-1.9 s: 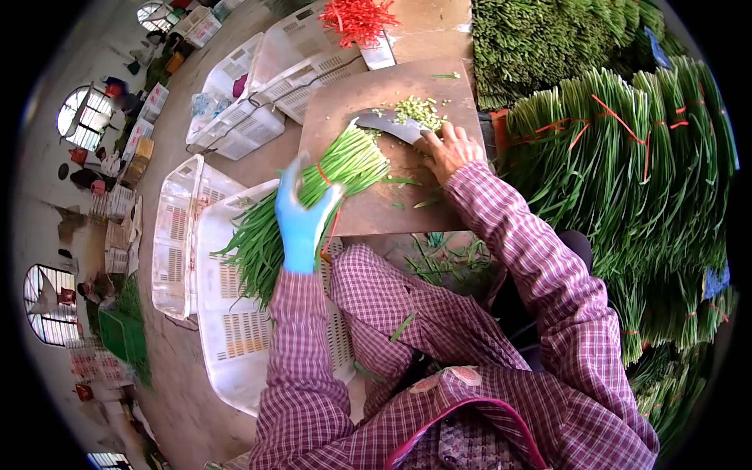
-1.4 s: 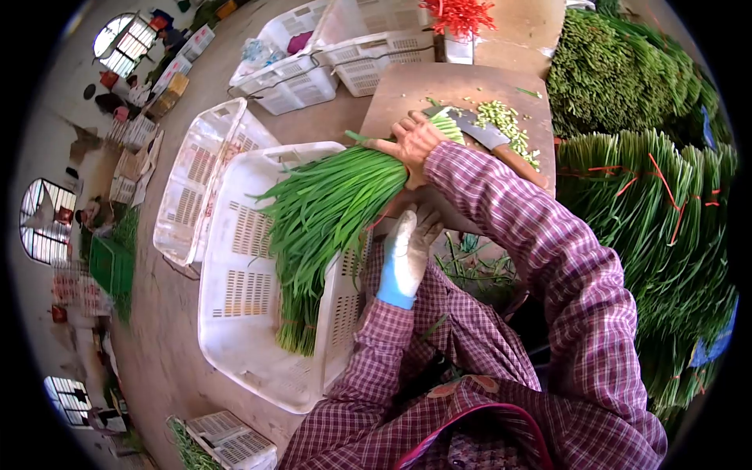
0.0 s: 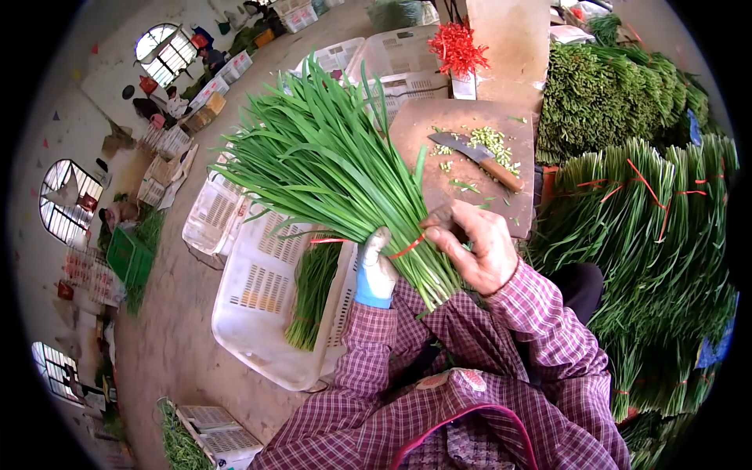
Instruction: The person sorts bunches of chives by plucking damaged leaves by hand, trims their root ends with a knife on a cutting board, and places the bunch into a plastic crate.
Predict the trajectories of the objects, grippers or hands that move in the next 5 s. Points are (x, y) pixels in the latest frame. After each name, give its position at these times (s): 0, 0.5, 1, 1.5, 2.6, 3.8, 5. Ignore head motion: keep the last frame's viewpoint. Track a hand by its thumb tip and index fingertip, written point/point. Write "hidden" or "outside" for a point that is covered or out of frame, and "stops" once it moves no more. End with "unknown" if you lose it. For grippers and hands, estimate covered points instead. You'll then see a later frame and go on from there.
chive bunch tied with a red band: (350, 190) (369, 191) (375, 203) (369, 206) (333, 202) (361, 205) (324, 216)
left hand: (379, 233)/(390, 212) (404, 249)/(409, 234) (399, 238)/(408, 220) (389, 232)/(405, 213) (331, 198)/(355, 177) (313, 200)/(338, 169) (310, 220)/(337, 192)
right hand: (436, 235)/(437, 226) (383, 150)/(395, 146) (431, 95)/(433, 99) (430, 203)/(423, 202) (435, 256)/(428, 241) (437, 270)/(429, 246) (524, 261)/(534, 258)

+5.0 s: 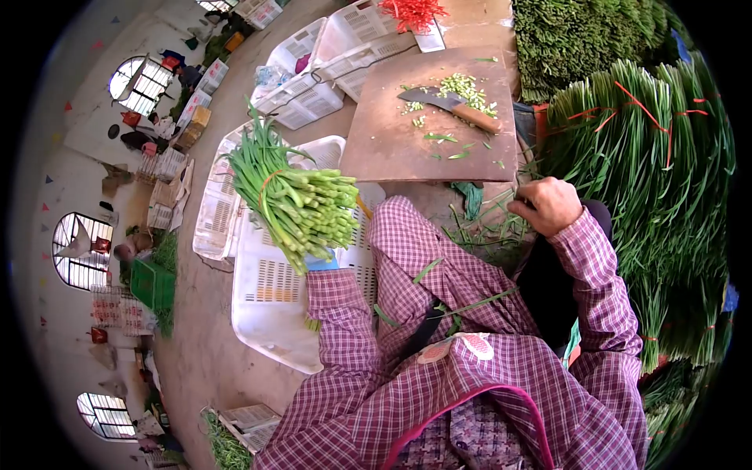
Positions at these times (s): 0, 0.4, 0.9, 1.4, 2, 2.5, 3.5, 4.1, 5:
chive bunch tied with a red band: (294, 200) (318, 177) (339, 171) (334, 173) (320, 175) (305, 178) (339, 115) (373, 109) (363, 101)
left hand: (282, 206)/(301, 174) (290, 195)/(305, 167) (293, 181)/(317, 154) (288, 180)/(319, 154) (289, 179)/(317, 149) (277, 181)/(303, 155) (398, 188)/(381, 163) (355, 168)/(346, 152) (337, 172)/(327, 154)
right hand: (511, 207)/(523, 202) (376, 226)/(339, 183) (425, 207)/(395, 183) (438, 209)/(427, 191) (381, 194)/(414, 176) (432, 170)/(444, 178) (379, 148)/(418, 86) (417, 137)/(441, 103) (402, 156)/(415, 124)

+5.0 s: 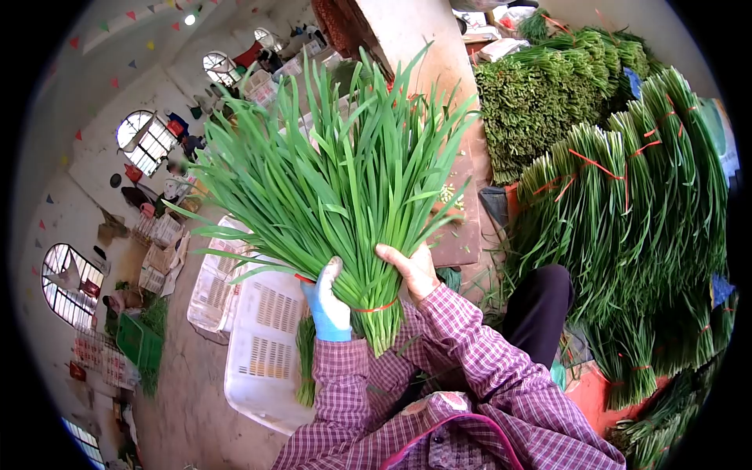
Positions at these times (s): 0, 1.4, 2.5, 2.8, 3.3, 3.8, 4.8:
chive bunch tied with a red band: (349, 206) (328, 223) (347, 248) stops
left hand: (329, 262)/(321, 247) (313, 281)/(305, 267) (347, 282)/(338, 270) (349, 283)/(341, 272) stops
right hand: (379, 250)/(390, 223) (372, 239)/(393, 217) (323, 201)/(326, 164) (323, 200)/(334, 183) (341, 177)/(348, 185) (329, 199)/(342, 161) (342, 187)/(350, 172)

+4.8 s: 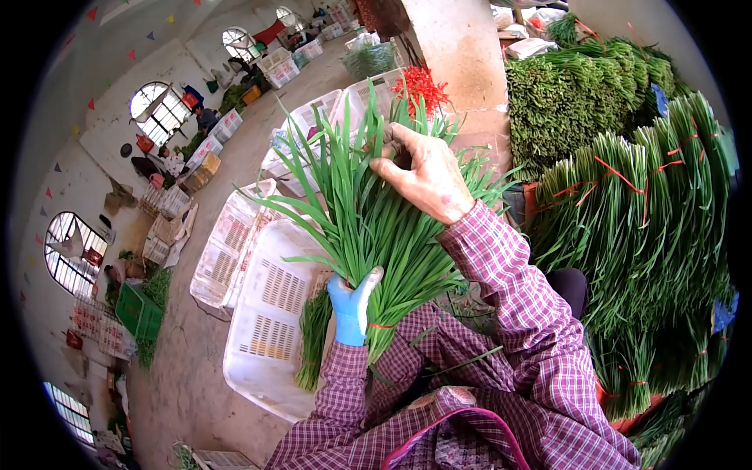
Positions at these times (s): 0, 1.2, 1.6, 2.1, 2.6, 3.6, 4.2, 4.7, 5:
chive bunch tied with a red band: (376, 229) (351, 226) (359, 190) (446, 210) (397, 190) (391, 200) (372, 207) (363, 218) (361, 222)
left hand: (375, 271)/(367, 259) (325, 269)/(316, 254) (359, 219)/(341, 206) (382, 274)/(399, 262) (383, 239)/(383, 224) (367, 244)/(368, 234) (361, 246)/(353, 231) (335, 258)/(339, 242) (336, 259)/(339, 241)
right hand: (381, 165)/(389, 151) (504, 159)/(496, 156) (389, 314)/(420, 245) (468, 263)/(435, 253) (417, 232)/(425, 206) (415, 233)/(429, 213) (391, 261)/(388, 237) (401, 247)/(394, 216) (399, 244)/(395, 218)

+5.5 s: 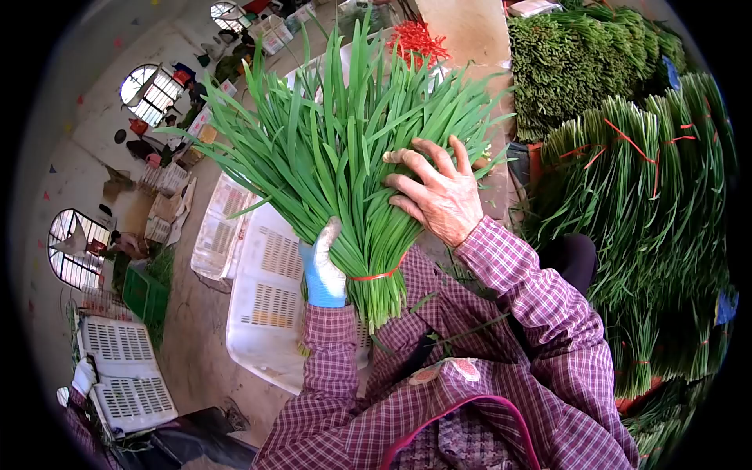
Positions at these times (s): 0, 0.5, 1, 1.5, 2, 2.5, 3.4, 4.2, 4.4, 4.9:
chive bunch tied with a red band: (350, 182) (356, 183) (356, 181) (356, 187) (367, 185) (368, 216) (384, 260) (391, 264) stops
left hand: (331, 224)/(323, 208) (329, 226)/(316, 206) (331, 228)/(315, 211) (329, 225)/(325, 212) (342, 228)/(331, 210) (348, 252)/(343, 235) (364, 281)/(364, 270) (359, 283)/(359, 274) (362, 282)/(361, 273) (366, 279)/(365, 270)
right hand: (397, 200)/(398, 180) (395, 199)/(404, 182) (401, 184)/(407, 176) (395, 171)/(403, 164) (348, 224)/(343, 217) (365, 212)/(362, 199) (403, 258)/(407, 253) (434, 299)/(434, 287) (437, 285)/(438, 276) (414, 279)/(417, 267)

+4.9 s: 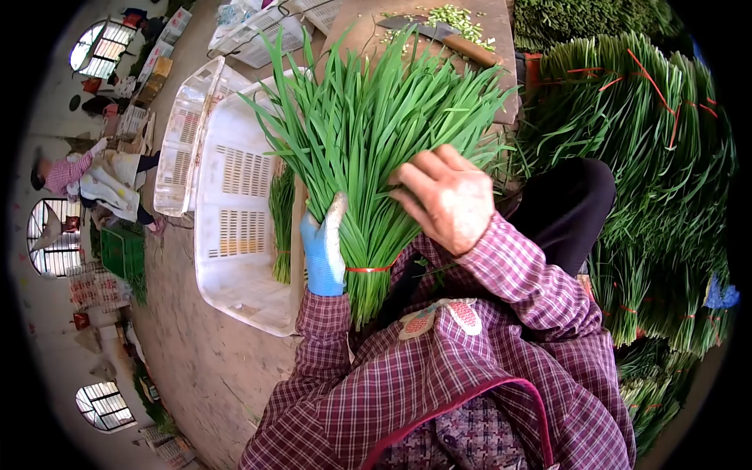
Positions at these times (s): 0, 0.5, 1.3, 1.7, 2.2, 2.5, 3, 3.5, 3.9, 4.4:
left hand: (337, 198)/(336, 185) (338, 200)/(334, 186) (326, 209)/(316, 191) (330, 210)/(321, 194) (327, 211)/(319, 194) (330, 211)/(319, 192) (331, 211)/(322, 194) (332, 211)/(322, 195) (329, 211)/(322, 194) (343, 209)/(336, 193)
right hand: (403, 197)/(408, 182) (385, 200)/(391, 191) (380, 160)/(387, 149) (364, 121)/(387, 106) (374, 134)/(378, 109) (374, 136)/(375, 116) (371, 142)/(373, 126) (382, 75)/(392, 67) (443, 5)/(430, 19) (347, 121)/(350, 108)

